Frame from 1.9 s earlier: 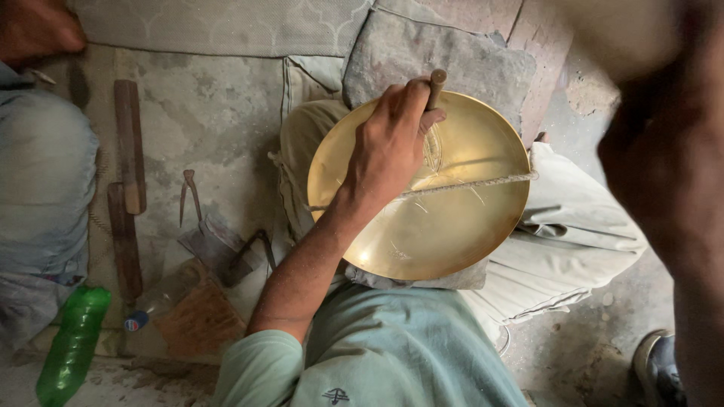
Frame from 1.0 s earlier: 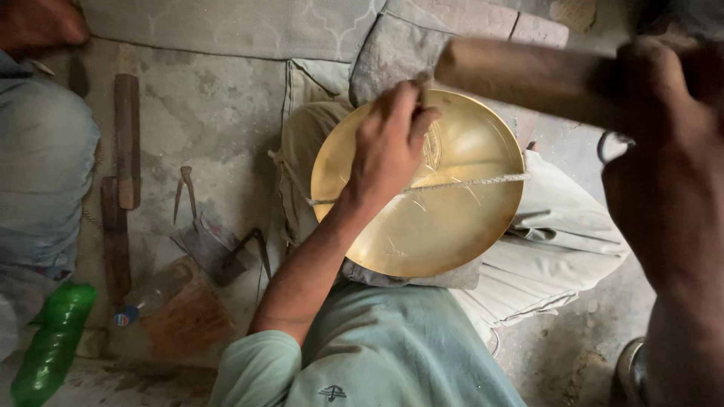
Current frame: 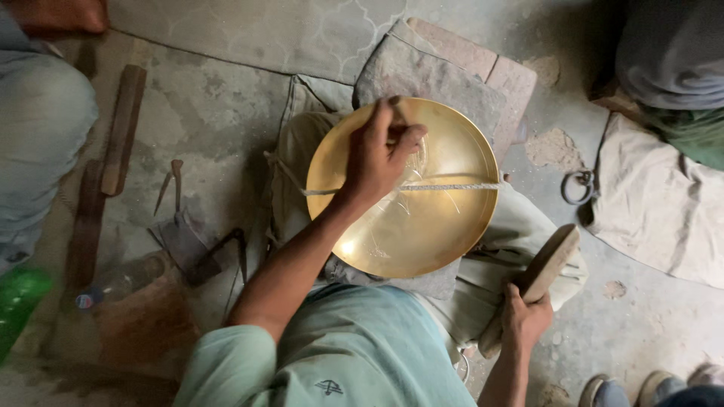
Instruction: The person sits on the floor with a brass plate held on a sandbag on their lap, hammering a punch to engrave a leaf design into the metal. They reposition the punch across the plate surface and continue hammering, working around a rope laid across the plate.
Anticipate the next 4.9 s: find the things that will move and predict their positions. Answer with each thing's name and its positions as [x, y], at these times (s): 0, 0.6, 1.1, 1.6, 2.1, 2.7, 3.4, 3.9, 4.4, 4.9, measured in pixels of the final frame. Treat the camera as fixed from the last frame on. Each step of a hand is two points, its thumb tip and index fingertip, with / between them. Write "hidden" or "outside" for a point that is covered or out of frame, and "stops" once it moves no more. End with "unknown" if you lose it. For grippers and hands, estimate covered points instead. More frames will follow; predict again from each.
metal engraving punch: [399, 119] [413, 123] [424, 125] [426, 126] [432, 130] [417, 116] [416, 126] [424, 120] [427, 120] [407, 108]
flat wooden mallet: [531, 288] [592, 111] [520, 101] [517, 100] [542, 103] [587, 102] [512, 102] [525, 93] [522, 97] [557, 119]
left hand: [422, 127]/[408, 113] [426, 132]/[410, 119] [433, 133]/[425, 122] [435, 136]/[427, 119] [440, 142]/[430, 129] [429, 125]/[417, 100] [433, 132]/[419, 124] [436, 132]/[426, 115] [438, 130]/[427, 120] [421, 118]/[409, 109]
right hand: [512, 279]/[529, 275] [563, 171]/[610, 134] [580, 125]/[554, 100] [574, 139]/[552, 106] [577, 159]/[567, 124] [574, 171]/[574, 133] [563, 120]/[542, 73] [568, 135]/[550, 94] [570, 138]/[553, 101] [569, 154]/[559, 119]

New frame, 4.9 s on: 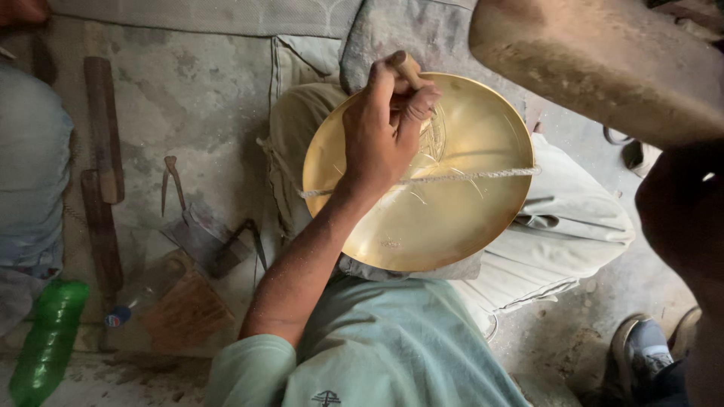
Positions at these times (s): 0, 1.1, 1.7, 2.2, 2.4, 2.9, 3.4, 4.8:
metal engraving punch: [414, 80] [434, 88] [440, 88] [430, 84] [430, 84] [467, 85] [483, 89] [470, 93]
flat wooden mallet: [633, 79] [600, 41] [611, 87] [645, 59] [569, 52] [679, 80] [662, 124] [593, 130]
left hand: [433, 92]/[417, 79] [452, 97]/[432, 88] [452, 95]/[439, 82] [445, 92]/[428, 62] [443, 92]/[426, 70] [456, 97]/[474, 64] [460, 98]/[493, 63] [450, 108]/[487, 80]
right hand: [648, 127]/[638, 82] [648, 103]/[632, 65] [657, 154]/[656, 98] [675, 133]/[669, 80] [682, 110]/[671, 50] [656, 141]/[655, 106] [641, 171]/[664, 128] [618, 156]/[619, 131]

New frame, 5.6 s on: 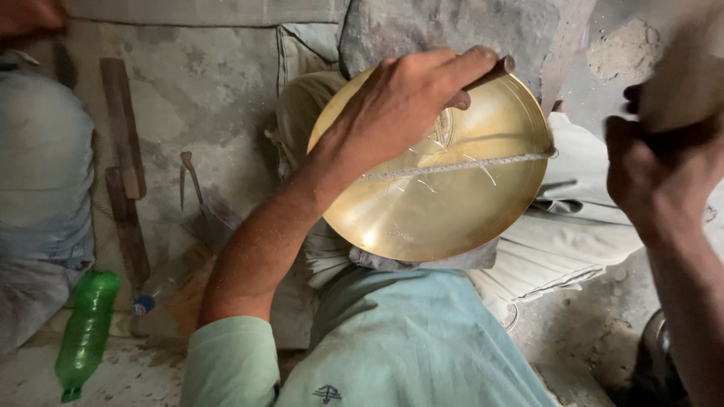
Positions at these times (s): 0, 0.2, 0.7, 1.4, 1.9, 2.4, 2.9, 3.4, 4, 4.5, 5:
metal engraving punch: [482, 80] [483, 82] [468, 75] [466, 81] [465, 84] [249, 192] [255, 233] [310, 172] [406, 100] stops
flat wooden mallet: [682, 90] [682, 87] [608, 94] [674, 81] [605, 117] [621, 260] [622, 270] [622, 265] [667, 211] [513, 22] [510, 31]
left hand: [460, 94]/[489, 67] [458, 88]/[495, 59] [453, 93]/[469, 55] [443, 96]/[469, 61] [446, 95]/[470, 52] [267, 190]/[249, 175] [274, 236]/[246, 209] [329, 187]/[317, 157] [425, 113]/[408, 92] [426, 112]/[408, 84] [427, 112]/[407, 93]
right hand: [631, 130]/[646, 103] [613, 133]/[654, 81] [642, 141]/[650, 90] [622, 137]/[640, 86] [641, 174]/[657, 135] [588, 245]/[607, 238] [586, 254]/[604, 250] [588, 249]/[604, 244] [618, 216]/[643, 206] [615, 62]/outside [616, 78]/[581, 21]

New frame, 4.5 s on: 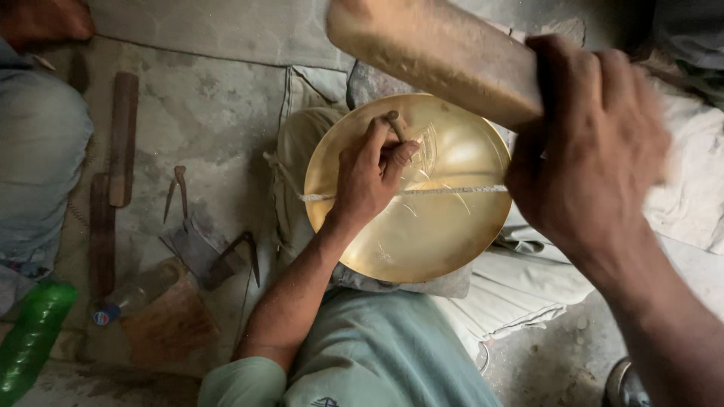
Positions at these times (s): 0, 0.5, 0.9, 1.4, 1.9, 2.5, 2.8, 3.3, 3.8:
metal engraving punch: [400, 135] [401, 137] [402, 135] [398, 139] [399, 141] [397, 138] [395, 136] [391, 139] [389, 149]
flat wooden mallet: [486, 77] [484, 84] [492, 80] [482, 96] [492, 101] [495, 75] [481, 78] [483, 93] [477, 97]
left hand: [415, 145]/[402, 122] [416, 145]/[400, 128] [414, 147]/[399, 126] [413, 147]/[397, 131] [414, 145]/[398, 135] [412, 148]/[394, 134] [413, 145]/[395, 137] stops
right hand: [557, 112]/[556, 54] [558, 124]/[533, 81] [549, 117]/[533, 71] [567, 126]/[537, 79] [566, 123]/[534, 86] [556, 122]/[525, 85] [549, 112]/[520, 71] [557, 108]/[529, 64] [545, 105]/[519, 66]

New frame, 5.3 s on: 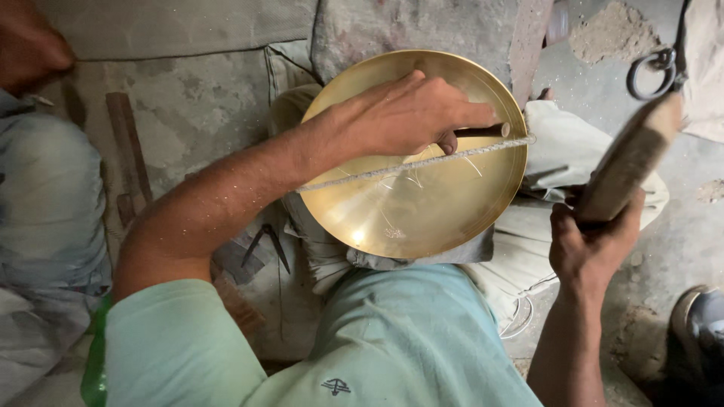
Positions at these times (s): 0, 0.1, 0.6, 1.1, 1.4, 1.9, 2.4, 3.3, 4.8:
flat wooden mallet: [622, 167] [609, 168] [623, 192] [622, 198] [611, 181] [637, 176] [556, 160] [578, 175] [637, 155]
left hand: [451, 131]/[485, 124] [451, 132]/[480, 126] [456, 132]/[466, 130] [454, 126]/[470, 125] [451, 126]/[466, 125] [452, 130]/[471, 122] [447, 126]/[474, 120] [450, 129]/[467, 115] [449, 136]/[469, 110]
right hand: [565, 211]/[604, 185] [564, 210]/[599, 191] [550, 213]/[602, 181] [565, 208]/[611, 182] [554, 200]/[590, 175] [561, 199]/[601, 168] [556, 199]/[579, 162] [557, 190]/[588, 156] [570, 174]/[615, 135]

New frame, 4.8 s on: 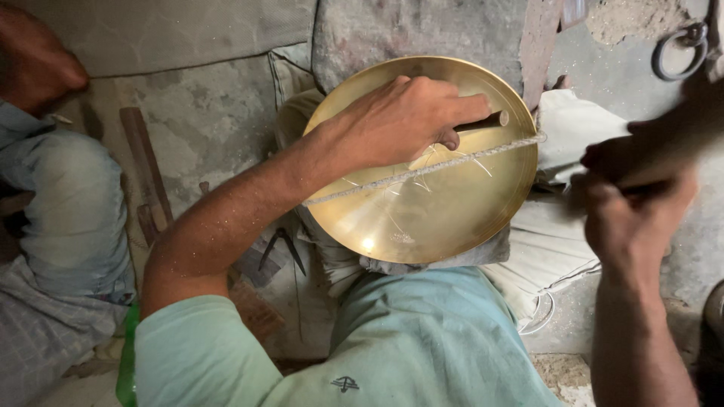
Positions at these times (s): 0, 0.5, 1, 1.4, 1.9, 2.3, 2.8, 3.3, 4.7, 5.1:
metal engraving punch: [475, 123] [473, 121] [475, 120] [471, 119] [440, 97] [449, 138] [223, 191] [230, 213] [266, 231] [253, 234]
flat wooden mallet: [662, 153] [622, 153] [603, 150] [667, 149] [631, 147] [615, 96] [617, 80] [529, 83] [678, 248] [677, 256]
left hand: [455, 140]/[475, 113] [451, 132]/[472, 112] [457, 137]/[477, 104] [453, 136]/[479, 106] [446, 125]/[444, 78] [437, 155]/[444, 121] [235, 189]/[210, 182] [221, 208]/[214, 191] [267, 203]/[279, 195] [258, 220]/[249, 216]
right hand: [587, 175]/[637, 132] [593, 172]/[634, 128] [611, 168]/[615, 135] [597, 168]/[627, 131] [573, 192]/[615, 166] [565, 183]/[623, 129] [630, 84]/[633, 63] [420, 139]/[432, 97] [629, 226]/[629, 224] [633, 236]/[634, 232]

